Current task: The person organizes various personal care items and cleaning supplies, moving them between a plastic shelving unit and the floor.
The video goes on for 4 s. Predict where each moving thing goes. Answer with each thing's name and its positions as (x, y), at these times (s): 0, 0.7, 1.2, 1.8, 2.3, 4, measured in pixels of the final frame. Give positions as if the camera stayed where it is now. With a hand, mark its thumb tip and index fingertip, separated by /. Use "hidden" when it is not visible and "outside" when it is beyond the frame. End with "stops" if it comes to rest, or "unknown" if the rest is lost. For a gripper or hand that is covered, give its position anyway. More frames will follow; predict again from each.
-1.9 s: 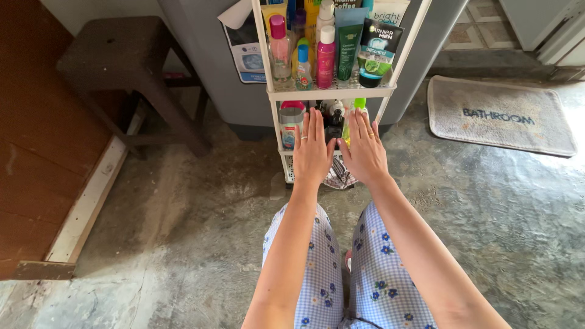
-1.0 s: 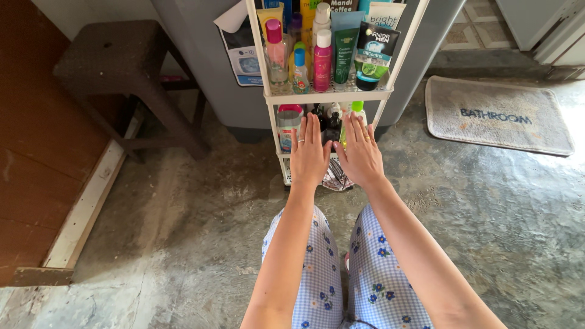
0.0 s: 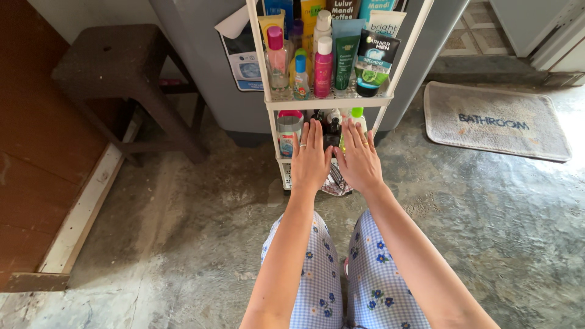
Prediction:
bunch of Royale sachets: hidden outside outside outside outside (319, 218)
left hand: (330, 146)/(316, 122) (324, 153)/(317, 135) (321, 152)/(317, 133) outside outside (336, 183)/(356, 186)
right hand: (336, 149)/(346, 122) (330, 156)/(334, 132) (327, 157)/(327, 133) outside outside (321, 210)/(328, 208)

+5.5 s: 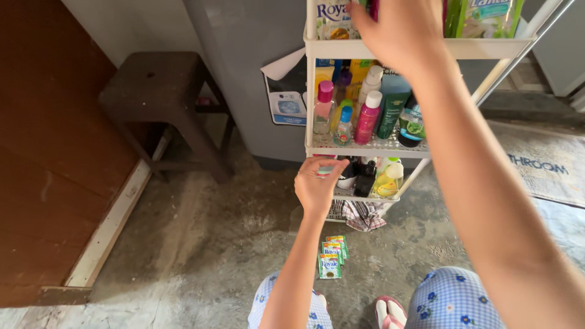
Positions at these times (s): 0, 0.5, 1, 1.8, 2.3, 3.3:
bunch of Royale sachets: hidden (334, 14) (386, 105) (321, 252) (305, 252) (312, 258)
left hand: (344, 163)/(336, 162) (340, 159)/(332, 162) (321, 163)/(331, 154) (317, 244)/(314, 249) (306, 252)/(285, 247) (321, 65)/(307, 41)

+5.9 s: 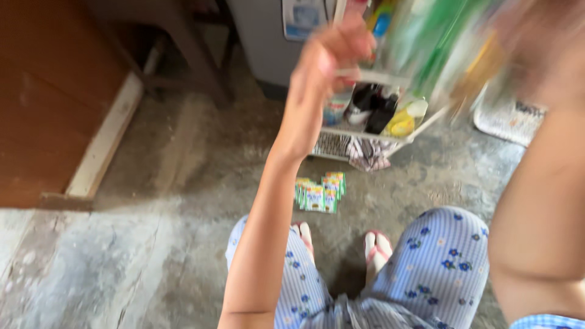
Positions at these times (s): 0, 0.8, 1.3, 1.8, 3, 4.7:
bunch of Royale sachets: hidden (302, 191) (291, 190) (285, 189) (281, 186) (289, 224)
left hand: (337, 65)/(350, 38) (305, 194)/(298, 191) (291, 199)/(269, 197) (287, 210)/(276, 202) (292, 175)/(284, 173) (358, 85)/(353, 45)

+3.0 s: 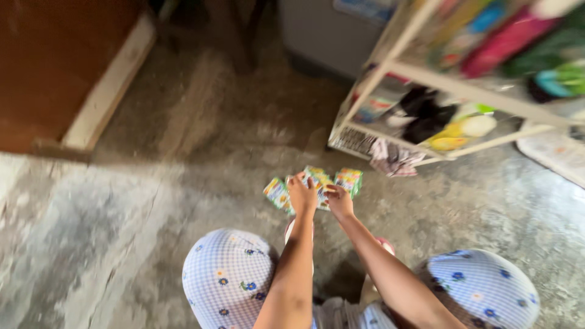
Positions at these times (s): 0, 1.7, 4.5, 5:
bunch of Royale sachets: (297, 186) (329, 295) stops
left hand: (311, 177)/(303, 174) (463, 118)/(465, 58) (446, 129)/(472, 73) (441, 127)/(477, 71)
right hand: (328, 191)/(326, 185) (505, 110)/(537, 72) unknown

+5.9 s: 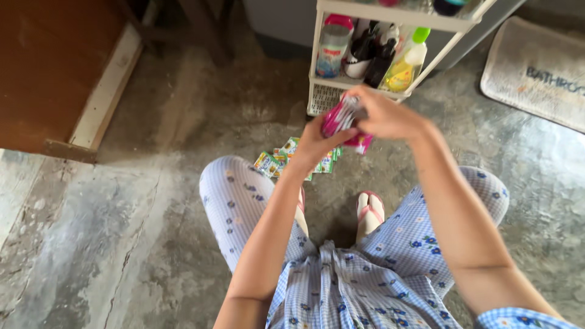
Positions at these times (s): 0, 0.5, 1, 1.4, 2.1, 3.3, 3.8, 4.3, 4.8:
bunch of pink Pantene sachets: (346, 122) (319, 166) (316, 166) (313, 168) (318, 165) (328, 160) stops
bunch of pink Pantene sachets: hidden hidden hidden hidden hidden outside outside (382, 13) (342, 123)
left hand: (354, 131)/(345, 114) (315, 165)/(312, 163) (311, 165)/(306, 160) (301, 173)/(290, 168) (322, 181)/(323, 182) outside outside outside (333, 127)/(329, 115)
right hand: (361, 125)/(348, 98) (325, 166)/(326, 161) (324, 175)/(329, 164) (326, 177)/(338, 165) (335, 165)/(336, 155) outside outside unknown

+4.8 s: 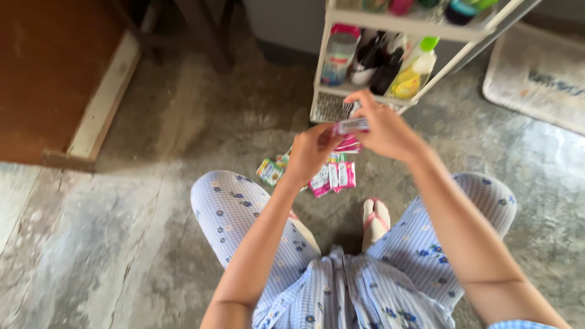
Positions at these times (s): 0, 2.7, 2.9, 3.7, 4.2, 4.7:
bunch of pink Pantene sachets: (348, 134) (314, 188) stops
bunch of green and yellow sachets: hidden outside (366, 112) (298, 175) (296, 185) (303, 192)
left hand: (340, 140)/(335, 127) outside (369, 121)/(360, 97) (297, 177)/(276, 172) (304, 178)/(293, 174) (352, 105)/(353, 99)
right hand: (351, 132)/(352, 99) (453, 11)/outside (366, 122)/(365, 83) (314, 181)/(321, 172) (309, 193)/(313, 182) (356, 108)/(358, 94)

